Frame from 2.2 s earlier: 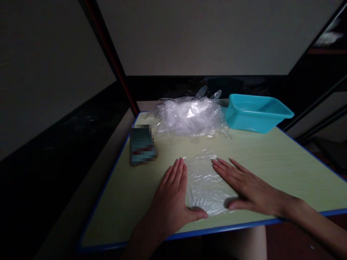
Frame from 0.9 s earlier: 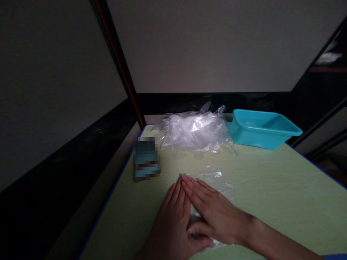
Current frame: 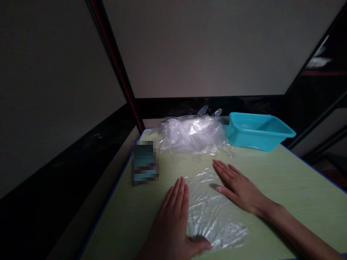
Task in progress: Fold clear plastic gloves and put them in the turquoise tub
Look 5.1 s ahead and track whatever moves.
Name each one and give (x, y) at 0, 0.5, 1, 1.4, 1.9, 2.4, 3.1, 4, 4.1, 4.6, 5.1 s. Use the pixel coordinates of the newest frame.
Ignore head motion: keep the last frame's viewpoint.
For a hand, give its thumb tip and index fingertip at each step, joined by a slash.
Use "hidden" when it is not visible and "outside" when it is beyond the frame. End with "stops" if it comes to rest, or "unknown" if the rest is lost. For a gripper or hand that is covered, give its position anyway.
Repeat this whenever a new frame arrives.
left hand: (202, 247)/(190, 186) (200, 234)/(192, 187) (203, 237)/(191, 188) (202, 238)/(193, 188) (202, 239)/(190, 189) (202, 239)/(191, 189) (197, 238)/(191, 188) (197, 230)/(193, 186) stops
right hand: (216, 190)/(212, 165) (218, 187)/(214, 163) (191, 235)/(184, 185) (200, 224)/(191, 184) (212, 202)/(205, 172) (215, 189)/(213, 165) (210, 196)/(204, 169) (213, 186)/(209, 164) (213, 185)/(210, 164) (195, 231)/(187, 183) (208, 202)/(202, 172)

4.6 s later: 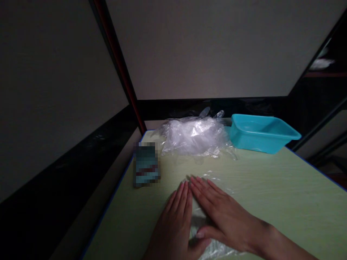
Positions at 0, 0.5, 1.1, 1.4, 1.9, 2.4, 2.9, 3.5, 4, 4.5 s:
clear plastic glove: (214, 215) (215, 218) (215, 218) (211, 212) (211, 215) (212, 213) (210, 210) (208, 203) (209, 213) (231, 247)
left hand: (200, 237)/(195, 191) (200, 238)/(194, 191) (194, 220)/(190, 186) (174, 206)/(185, 187) (177, 210)/(188, 187) (175, 208)/(187, 187) (172, 210)/(185, 187) (179, 208)/(187, 189) (183, 209)/(190, 213) (179, 212)/(180, 217)
right hand: (198, 237)/(190, 186) (211, 206)/(204, 175) (220, 197)/(213, 183) outside outside/(217, 236) (212, 258)/outside (192, 250)/outside (222, 257)/(211, 252) (241, 240)/(224, 237) (272, 220)/(266, 227)

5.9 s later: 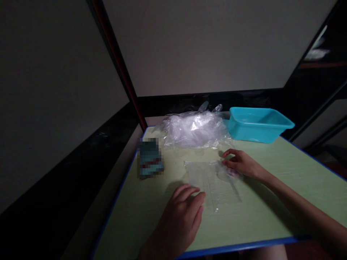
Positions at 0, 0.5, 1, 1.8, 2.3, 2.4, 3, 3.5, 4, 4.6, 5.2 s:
clear plastic glove: (211, 182) (209, 184) (211, 184) (210, 193) (210, 194) (210, 192) (210, 194) (208, 194) (213, 192) (210, 192) (210, 192)
left hand: (199, 204)/(210, 198) (199, 204)/(209, 205) (196, 199)/(201, 185) (193, 198)/(198, 184) (196, 202)/(204, 197) (197, 204)/(205, 197) (198, 211)/(202, 183) (195, 210)/(198, 183) (227, 218)/(211, 169) (215, 216)/(201, 171) (211, 214)/(199, 172)
right hand: (221, 163)/(224, 160) (218, 159)/(219, 152) (231, 170)/(230, 162) (233, 196)/(224, 175) (229, 212)/(215, 166) unknown

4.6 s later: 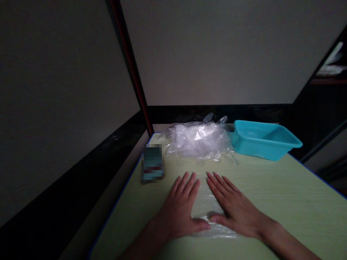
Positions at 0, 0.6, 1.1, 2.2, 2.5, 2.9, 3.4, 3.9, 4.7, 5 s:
left hand: (210, 233)/(201, 182) (206, 230)/(198, 183) (205, 230)/(196, 180) (192, 231)/(198, 197) (190, 232)/(197, 204) (190, 231)/(198, 207) (187, 229)/(197, 206) (187, 232)/(197, 208) (189, 232)/(199, 208) (188, 223)/(195, 208)
right hand: (210, 222)/(206, 182) (224, 232)/(213, 182) (236, 238)/(217, 180) (234, 234)/(219, 200) (263, 246)/(248, 244) (255, 251)/(232, 238) (253, 249)/(238, 243) (254, 246)/(234, 235) (250, 242)/(231, 233) (256, 258)/(231, 245)

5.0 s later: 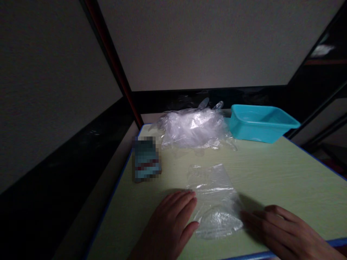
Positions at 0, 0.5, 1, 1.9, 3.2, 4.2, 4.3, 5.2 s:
clear plastic glove: (213, 201) (212, 201) (212, 200) (209, 178) (209, 180) (198, 187) stops
left hand: (193, 218)/(200, 202) (189, 212)/(198, 198) (188, 210)/(195, 195) (184, 194)/(179, 164) (187, 195)/(190, 173) (217, 239)/(223, 198) (218, 242)/(225, 200) (222, 244)/(225, 201)
right hand: (271, 245)/(241, 234) (259, 220)/(237, 208) (250, 209)/(232, 201) (226, 171)/(225, 165) (223, 173)/(223, 170) (233, 213)/(222, 205) (233, 211)/(222, 205) (231, 211)/(221, 206)

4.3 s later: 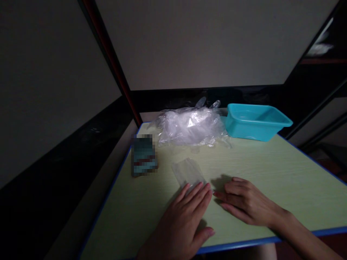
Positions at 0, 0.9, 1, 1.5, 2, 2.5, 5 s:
left hand: (208, 231)/(216, 193) (212, 234)/(216, 194) (213, 236)/(216, 195) (193, 243)/(200, 198) (185, 240)/(197, 207) (182, 219)/(185, 205) (216, 215)/(219, 207)
right hand: (223, 204)/(214, 198) (221, 203)/(213, 200) (221, 203)/(213, 200) (221, 203)/(213, 199) (222, 204)/(214, 199) (219, 214)/(209, 204) (193, 216)/(173, 190)

